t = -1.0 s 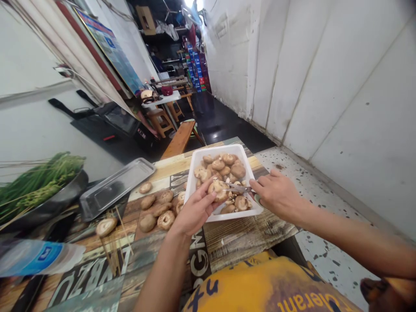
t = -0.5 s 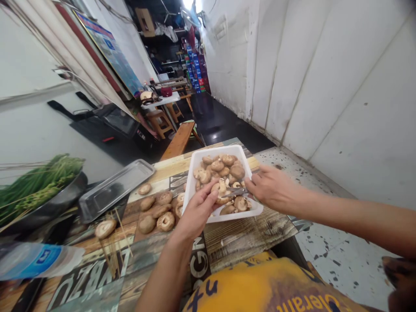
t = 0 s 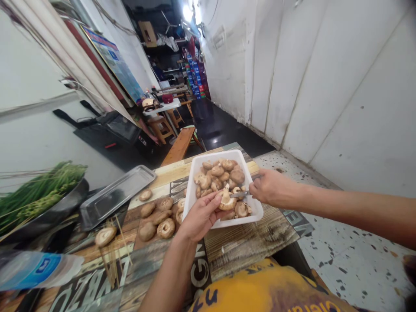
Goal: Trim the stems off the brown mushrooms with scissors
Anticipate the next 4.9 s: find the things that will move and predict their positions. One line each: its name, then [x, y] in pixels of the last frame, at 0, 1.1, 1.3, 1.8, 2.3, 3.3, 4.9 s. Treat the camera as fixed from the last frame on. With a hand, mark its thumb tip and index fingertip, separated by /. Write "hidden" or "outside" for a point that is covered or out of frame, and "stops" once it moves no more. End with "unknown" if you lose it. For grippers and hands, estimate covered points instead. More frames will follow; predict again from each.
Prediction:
scissors with pale green handles: hidden [236, 196] [235, 198] [249, 198] [225, 181] [252, 195] [243, 192]
brown mushroom: [226, 201] [215, 186] [216, 188] [211, 195] [215, 199] [158, 218] [158, 218]
left hand: [224, 196]/[228, 191] [204, 182]/[213, 172] [205, 184]/[213, 173] [202, 186]/[212, 182] [214, 189]/[219, 186] [240, 212]/[226, 217] [218, 189]/[224, 192]

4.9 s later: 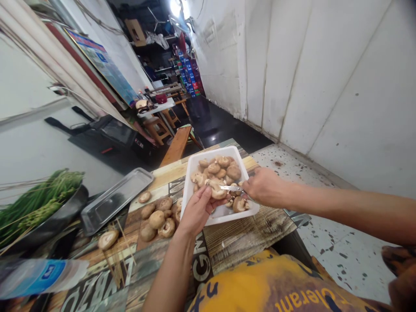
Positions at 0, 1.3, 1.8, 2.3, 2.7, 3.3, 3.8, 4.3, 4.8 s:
scissors with pale green handles: [239, 188] [237, 197] [236, 200] [243, 190] [227, 190] [235, 186] [240, 200] stops
brown mushroom: [217, 190] [212, 187] [213, 186] [209, 201] [215, 192] [164, 205] hidden hidden hidden
left hand: [213, 187]/[220, 190] [223, 193]/[204, 173] [225, 194]/[203, 174] [208, 199]/[212, 179] [222, 198]/[218, 181] [168, 214]/[162, 199] [152, 209]/[151, 200] [176, 191]/[172, 191] unknown
right hand: [242, 189]/[250, 191] [234, 212]/[242, 198] [231, 210]/[241, 203] [232, 201]/[246, 202] [223, 197]/[227, 199] [229, 193]/[233, 195] [233, 200]/[233, 200] stops

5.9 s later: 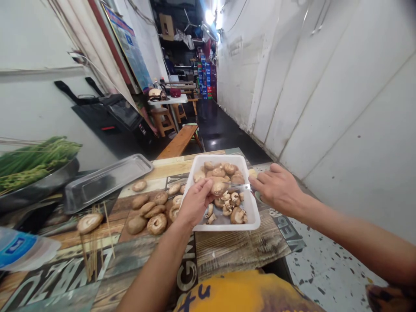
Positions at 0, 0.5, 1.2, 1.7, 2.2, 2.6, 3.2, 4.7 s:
scissors with pale green handles: [247, 187] [248, 193] [246, 193] [250, 202] [247, 199] [243, 202] [246, 203] [248, 207]
brown mushroom: [218, 188] [223, 194] [225, 203] [220, 194] [225, 190] [223, 194] [161, 187] hidden
left hand: [216, 179]/[220, 179] [221, 182]/[224, 180] [225, 193]/[229, 189] [217, 186]/[221, 182] [218, 186]/[221, 177] [218, 188]/[219, 181] [166, 185]/[164, 177] [224, 196]/[217, 180]
right hand: [260, 180]/[257, 183] [257, 186]/[259, 190] [259, 185]/[262, 190] [252, 205]/[261, 203] [246, 201]/[255, 200] [241, 210]/[252, 204] [243, 213]/[249, 209] [250, 214]/[256, 213]

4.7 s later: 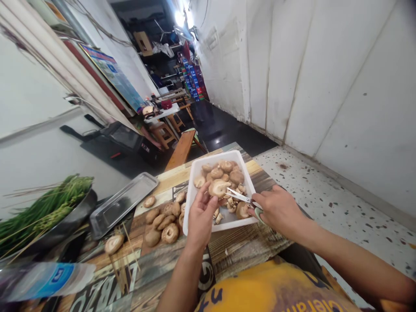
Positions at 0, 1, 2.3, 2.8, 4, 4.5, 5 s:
scissors with pale green handles: [248, 200] [245, 198] [241, 199] [238, 205] [244, 205] [251, 210] [253, 210]
brown mushroom: [218, 188] [222, 194] [215, 194] [216, 199] [158, 211] hidden hidden
left hand: [218, 196]/[211, 182] [221, 198]/[215, 186] [225, 205]/[211, 182] [225, 204]/[215, 186] [160, 214]/[152, 201] [208, 189]/[218, 180] [211, 200]/[213, 186]
right hand: [251, 207]/[257, 205] [246, 200]/[255, 201] [244, 200]/[250, 196] [241, 209]/[248, 207] [239, 195]/[238, 220] [248, 203]/[245, 222] [243, 221]/[248, 222]

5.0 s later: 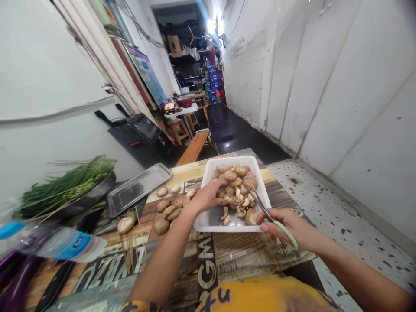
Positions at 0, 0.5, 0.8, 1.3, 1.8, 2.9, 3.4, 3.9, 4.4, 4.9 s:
scissors with pale green handles: [269, 218] [253, 200] [252, 198] [250, 195] [256, 192] [243, 199] [248, 207] [261, 203] [273, 202] [270, 204]
brown mushroom: [221, 191] [229, 183] [230, 183] [230, 185] [234, 198] [224, 185] [211, 191] [184, 200] [160, 208] [160, 208]
left hand: [223, 200]/[226, 187] [225, 185]/[225, 177] [228, 187]/[225, 176] [227, 190]/[229, 179] [230, 208]/[233, 187] [233, 196]/[213, 174] [217, 197]/[205, 177] unknown
right hand: [259, 226]/[261, 229] [252, 208]/[257, 202] [252, 207]/[259, 199] [249, 205]/[260, 201] [260, 187]/[265, 189] [242, 211]/[252, 201] [247, 215]/[257, 208] [250, 207]/[258, 206] [263, 206]/[268, 202] [261, 209]/[265, 204]

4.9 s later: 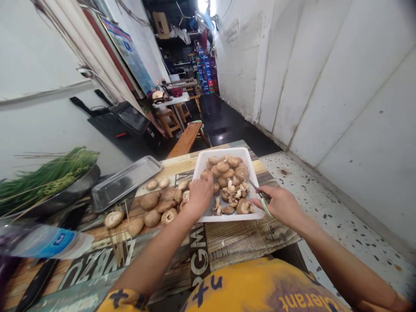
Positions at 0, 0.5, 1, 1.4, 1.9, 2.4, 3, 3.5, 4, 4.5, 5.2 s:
scissors with pale green handles: [261, 194] [254, 193] [250, 190] [245, 188] [239, 190] [240, 190] [245, 189] [251, 189] [254, 192] [246, 190] [246, 189]
brown mushroom: [207, 177] [217, 182] [222, 181] [222, 182] [217, 187] [220, 193] [181, 197] [153, 200] stops
brown mushroom: hidden hidden hidden hidden hidden hidden [215, 189] [215, 189] [217, 191] [222, 177] [227, 181]
left hand: [208, 183]/[210, 179] [214, 181]/[211, 171] [220, 182]/[218, 175] [225, 182]/[225, 174] [215, 184]/[219, 182] [216, 183]/[222, 187] [175, 186]/[174, 181] [203, 186]/[208, 180] [216, 195]/[219, 186] [224, 178]/[225, 169] [227, 182]/[228, 174]
right hand: [252, 199]/[257, 194] [251, 199]/[256, 194] [250, 197]/[257, 193] [244, 198]/[252, 188] [241, 197]/[249, 193] [241, 195]/[247, 188] [243, 200]/[251, 193] [247, 197]/[253, 193] [251, 198]/[256, 193] [248, 196]/[253, 192] [247, 198]/[255, 190]

